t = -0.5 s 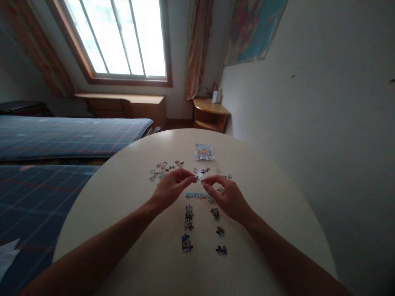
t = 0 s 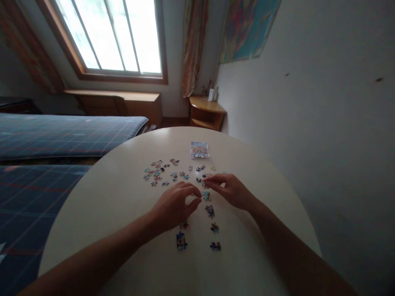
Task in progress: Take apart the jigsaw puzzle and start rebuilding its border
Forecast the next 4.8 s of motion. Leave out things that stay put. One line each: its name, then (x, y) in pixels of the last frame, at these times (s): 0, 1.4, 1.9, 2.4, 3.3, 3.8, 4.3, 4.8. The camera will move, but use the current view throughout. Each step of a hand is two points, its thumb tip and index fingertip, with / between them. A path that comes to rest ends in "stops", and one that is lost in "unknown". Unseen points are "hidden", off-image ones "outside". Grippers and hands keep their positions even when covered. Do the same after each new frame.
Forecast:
small multicolored jigsaw edge piece: (202, 197) (208, 203) stops
left hand: (200, 200)/(201, 199) (200, 226)/(212, 217) (200, 226)/(212, 216) (199, 227)/(212, 217) (198, 230)/(212, 218) (197, 230)/(212, 216) stops
right hand: (205, 185)/(202, 185) (211, 204)/(212, 202) (211, 206)/(209, 205) (212, 205)/(212, 201) (215, 204)/(213, 203) (211, 205)/(208, 199) (211, 202)/(210, 205) (213, 203)/(211, 206)

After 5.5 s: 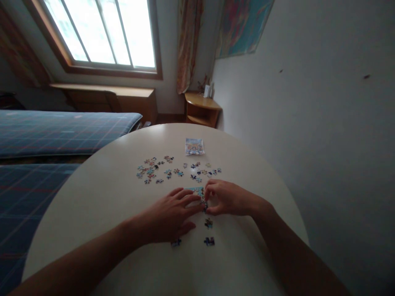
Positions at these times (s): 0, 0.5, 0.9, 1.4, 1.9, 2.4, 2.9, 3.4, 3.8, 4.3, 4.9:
left hand: (194, 226)/(207, 208) (196, 225)/(208, 208) (194, 220)/(207, 207) (196, 221)/(207, 208) (173, 188)/(175, 188) (169, 190)/(172, 188) (148, 168)/(151, 170) (143, 161)/(145, 159) (146, 161)/(147, 161) (146, 161)/(146, 161) (161, 165)/(162, 165)
right hand: (209, 211)/(206, 204) (209, 210)/(207, 205) (207, 206)/(206, 205) (207, 200)/(206, 201) (203, 191)/(200, 188) (202, 194)/(197, 192) (202, 192)/(199, 193) (207, 180)/(203, 173) (211, 171)/(212, 162) stops

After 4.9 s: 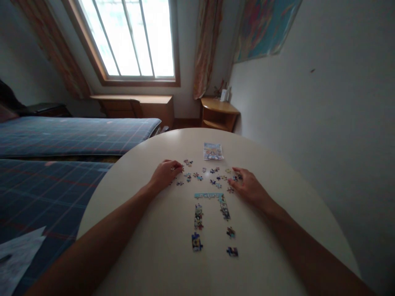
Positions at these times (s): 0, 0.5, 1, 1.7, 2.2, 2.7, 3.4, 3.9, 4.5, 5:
left hand: (181, 168)/(182, 168) (186, 176)/(187, 175) (186, 175)/(187, 174) (186, 173)/(188, 173) (194, 178)/(196, 175) (193, 176)/(193, 176) (199, 185)/(202, 187) (184, 169)/(185, 165) (159, 171)/(158, 171) (162, 170)/(162, 170)
right hand: (229, 179)/(231, 169) (229, 180)/(231, 169) (229, 180)/(230, 169) (229, 180)/(230, 170) (228, 181)/(229, 171) (227, 181)/(229, 171) (230, 181)/(227, 176) (232, 180)/(227, 176) (229, 181)/(225, 175) (226, 180)/(224, 173)

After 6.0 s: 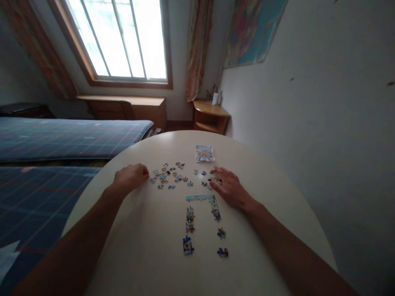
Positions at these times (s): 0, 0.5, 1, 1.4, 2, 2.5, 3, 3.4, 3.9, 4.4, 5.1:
dark and white jigsaw edge piece: hidden hidden hidden (168, 172) (168, 172) (168, 172) (168, 172) (168, 172) (167, 171) (190, 182) (199, 186)
light blue jigsaw piece: hidden hidden hidden (158, 176) (158, 175) (162, 174) (161, 176) (162, 181) stops
left hand: (147, 177)/(146, 177) (152, 171)/(151, 170) (151, 172)/(150, 172) (144, 177)/(144, 178) (158, 174)/(156, 173) (161, 175)/(162, 172) (160, 175)/(161, 176) (164, 179)/(162, 177) (167, 170)/(167, 172) (193, 179)/(189, 184) (201, 189)/(194, 192)
right hand: (210, 182)/(211, 169) (214, 180)/(215, 168) (215, 179)/(216, 168) (215, 179)/(216, 169) (217, 179)/(216, 169) (216, 180)/(216, 170) (215, 180)/(216, 170) (215, 179)/(216, 170) (215, 180)/(215, 170) (204, 188)/(203, 179) (203, 191)/(195, 182)

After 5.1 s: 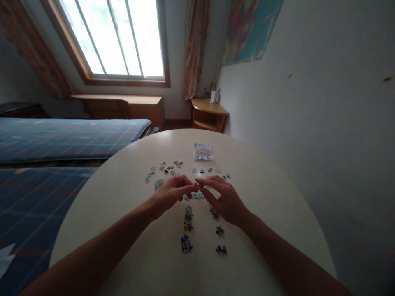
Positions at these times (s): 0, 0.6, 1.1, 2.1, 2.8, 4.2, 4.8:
dark and white jigsaw edge piece: (197, 184) (202, 191) (217, 218) (217, 221) stops
left hand: (199, 188)/(193, 190) (200, 194)/(198, 196) (214, 253)/(222, 249) (213, 259)/(223, 253) (213, 262)/(215, 251) (199, 232)/(215, 226) (199, 233)/(215, 226)
right hand: (201, 189)/(193, 181) (204, 192)/(202, 192) (219, 219)/(218, 221) (220, 222)/(220, 222) (226, 233)/(224, 233) (222, 235)/(221, 232) (222, 232)/(220, 227)

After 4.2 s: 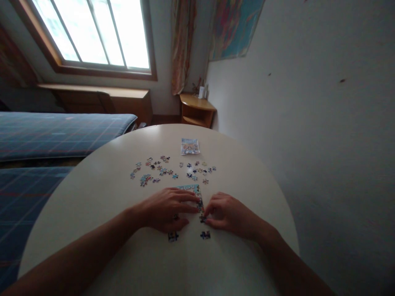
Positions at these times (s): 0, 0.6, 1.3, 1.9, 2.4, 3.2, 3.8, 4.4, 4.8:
left hand: (185, 221)/(200, 214) (185, 222)/(201, 214) (185, 221)/(201, 216) (185, 228)/(205, 214) (177, 193)/(185, 189) (166, 178)/(172, 174) (164, 174)/(168, 170) (161, 170)/(158, 161) (161, 169)/(160, 160)
right hand: (207, 222)/(206, 219) (207, 219)/(206, 215) (206, 221)/(203, 219) (213, 163)/(210, 162) (216, 165)/(213, 163) (211, 171)/(209, 170) (210, 170)/(208, 163) (205, 173)/(208, 162) (205, 174)/(208, 161)

